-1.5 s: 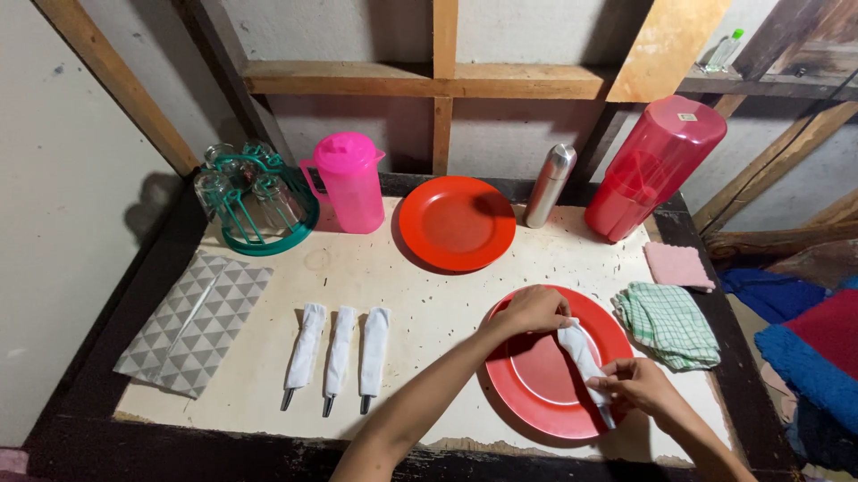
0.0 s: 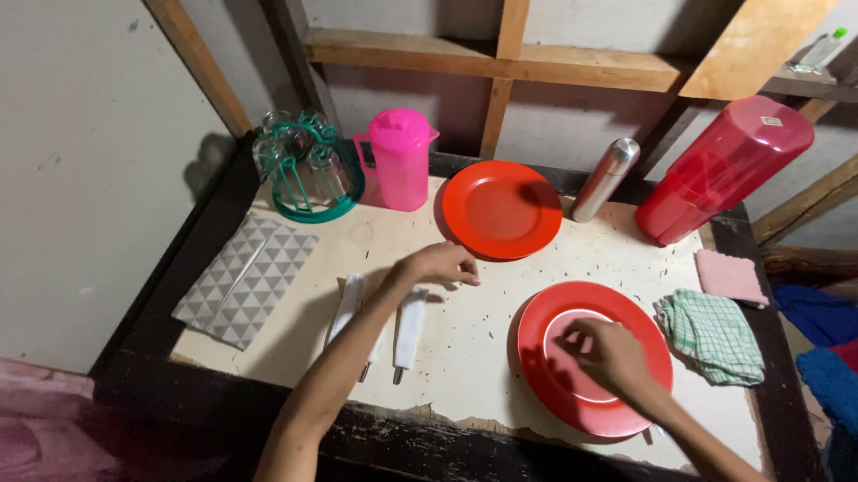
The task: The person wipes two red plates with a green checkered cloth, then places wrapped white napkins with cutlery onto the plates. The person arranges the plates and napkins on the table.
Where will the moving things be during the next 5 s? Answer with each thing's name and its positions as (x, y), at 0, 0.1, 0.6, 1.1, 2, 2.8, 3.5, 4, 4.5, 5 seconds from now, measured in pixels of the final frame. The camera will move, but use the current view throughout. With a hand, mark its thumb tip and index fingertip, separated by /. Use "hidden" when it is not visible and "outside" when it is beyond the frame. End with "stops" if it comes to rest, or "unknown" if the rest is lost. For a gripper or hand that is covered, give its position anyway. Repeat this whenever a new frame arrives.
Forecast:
white napkin-wrapped cutlery: (367, 359) (367, 359) (367, 359) (360, 328) (396, 292) (542, 319) (572, 354) (568, 362) stops
left hand: (475, 287)/(471, 280) (457, 288)/(458, 282) (388, 282)/(393, 272) (378, 290)/(387, 281) (393, 249)/(403, 241) (523, 277)/(526, 274) (563, 317)/(567, 309) stops
right hand: (563, 350)/(566, 339) (533, 361)/(526, 349) (451, 364)/(450, 352) (392, 414)/(376, 363) (413, 379)/(407, 339) (536, 358)/(543, 347) (563, 388)/(568, 387) (558, 388)/(565, 388) (561, 387)/(568, 387) (574, 380)/(588, 390)

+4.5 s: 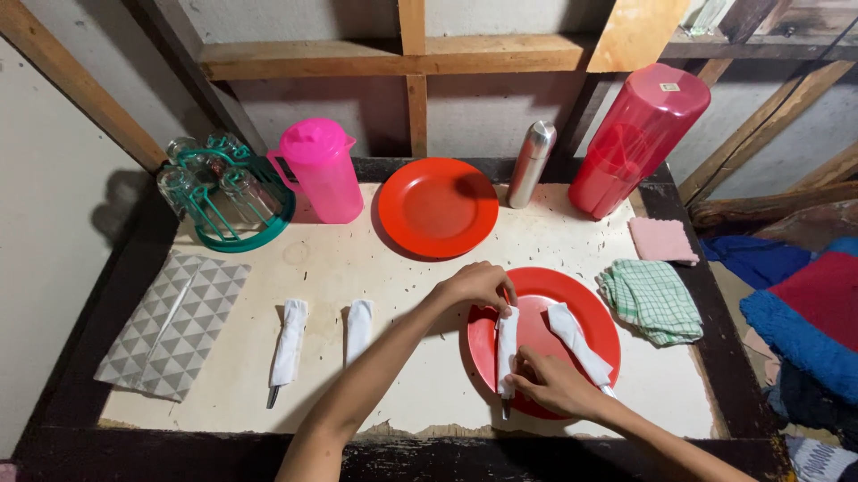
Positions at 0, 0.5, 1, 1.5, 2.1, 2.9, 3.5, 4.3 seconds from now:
left hand: (502, 320)/(508, 307) (502, 315)/(510, 304) (500, 284)/(501, 276) (489, 285)/(486, 285) (489, 287)/(489, 282) (496, 284)/(495, 280) (298, 265)/(294, 270) (281, 312)/(286, 305)
right hand: (510, 378)/(518, 376) (522, 369)/(538, 375) (580, 307)/(587, 313) (595, 302)/(599, 298) (599, 304)/(603, 309) (610, 304)/(612, 307) (468, 340)/(462, 318) (289, 410)/(270, 380)

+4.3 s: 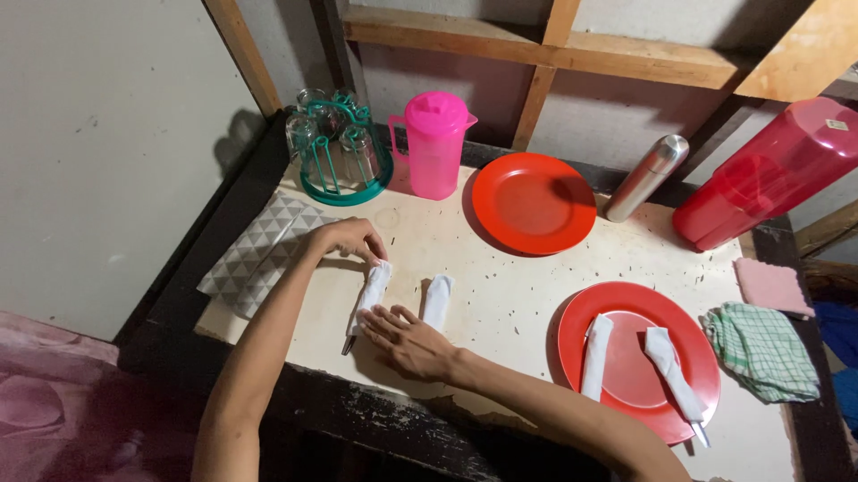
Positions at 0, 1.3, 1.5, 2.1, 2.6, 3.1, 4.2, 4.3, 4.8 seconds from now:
white napkin-wrapped cutlery: (436, 305) (436, 305) (436, 305) (436, 305) (434, 318) (434, 316) (389, 300) (387, 299) (382, 299)
left hand: (378, 268)/(382, 263) (354, 208)/(360, 212) (345, 187)/(354, 195) (455, 267)/(454, 264) (443, 284)/(446, 279) (440, 284)/(446, 278) (395, 268)/(401, 263) (389, 267)/(396, 262) (432, 218)/(433, 209)
right hand: (376, 358)/(363, 326) (393, 357)/(378, 332) (424, 361)/(409, 334) (461, 370)/(437, 341) (450, 371)/(434, 334) (439, 389)/(421, 345) (388, 371)/(373, 331) (384, 370)/(368, 330) (442, 341)/(433, 327)

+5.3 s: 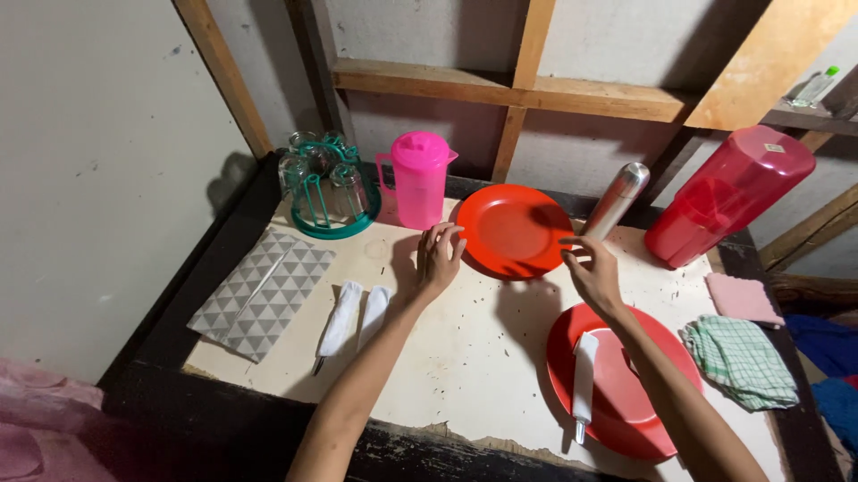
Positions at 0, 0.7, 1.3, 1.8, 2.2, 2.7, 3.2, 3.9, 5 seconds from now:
orange-red plate: (515, 230) (516, 230) (516, 229) (517, 231) (517, 230) (520, 231) (517, 231) (501, 269) (463, 313)
left hand: (467, 240)/(464, 230) (472, 245)/(461, 230) (471, 244)/(462, 229) (469, 244)/(460, 231) (468, 245)/(458, 238) (469, 250)/(460, 242) (472, 246)/(455, 244) (449, 246)/(444, 247) (416, 265)/(422, 266)
right hand: (566, 254)/(560, 240) (563, 253)/(574, 242) (559, 253)/(576, 241) (556, 257)/(566, 245) (555, 258)/(560, 255) (556, 260)/(562, 255) (558, 262)/(571, 255) (560, 283)/(562, 271) (525, 298)/(514, 283)

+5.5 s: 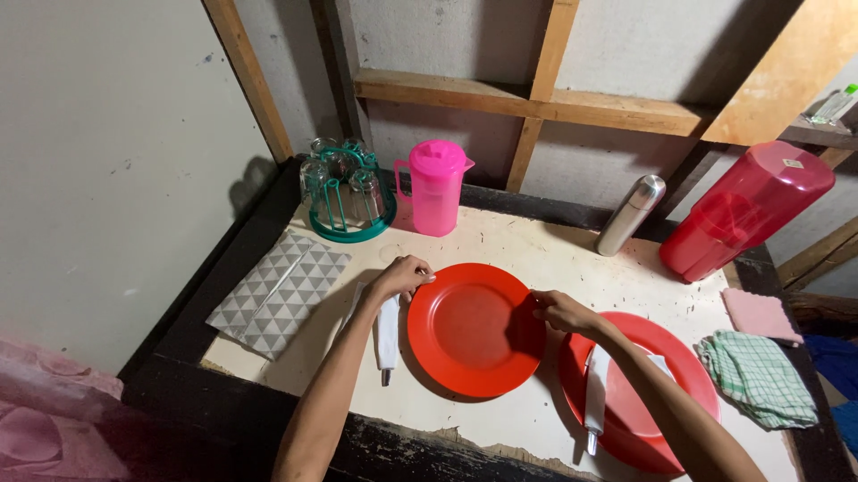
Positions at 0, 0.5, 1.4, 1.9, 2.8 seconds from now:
white napkin-wrapped cutlery: (387, 336) (387, 336) (387, 336) (384, 332) (479, 315)
left hand: (428, 278)/(430, 278) (429, 284)/(429, 278) (387, 285)/(385, 288) (390, 298)/(389, 296) (469, 279)/(469, 275)
right hand: (539, 313)/(524, 302) (545, 318)/(525, 298) (520, 302)/(506, 279) (503, 320)/(487, 304) (520, 320)/(513, 307)

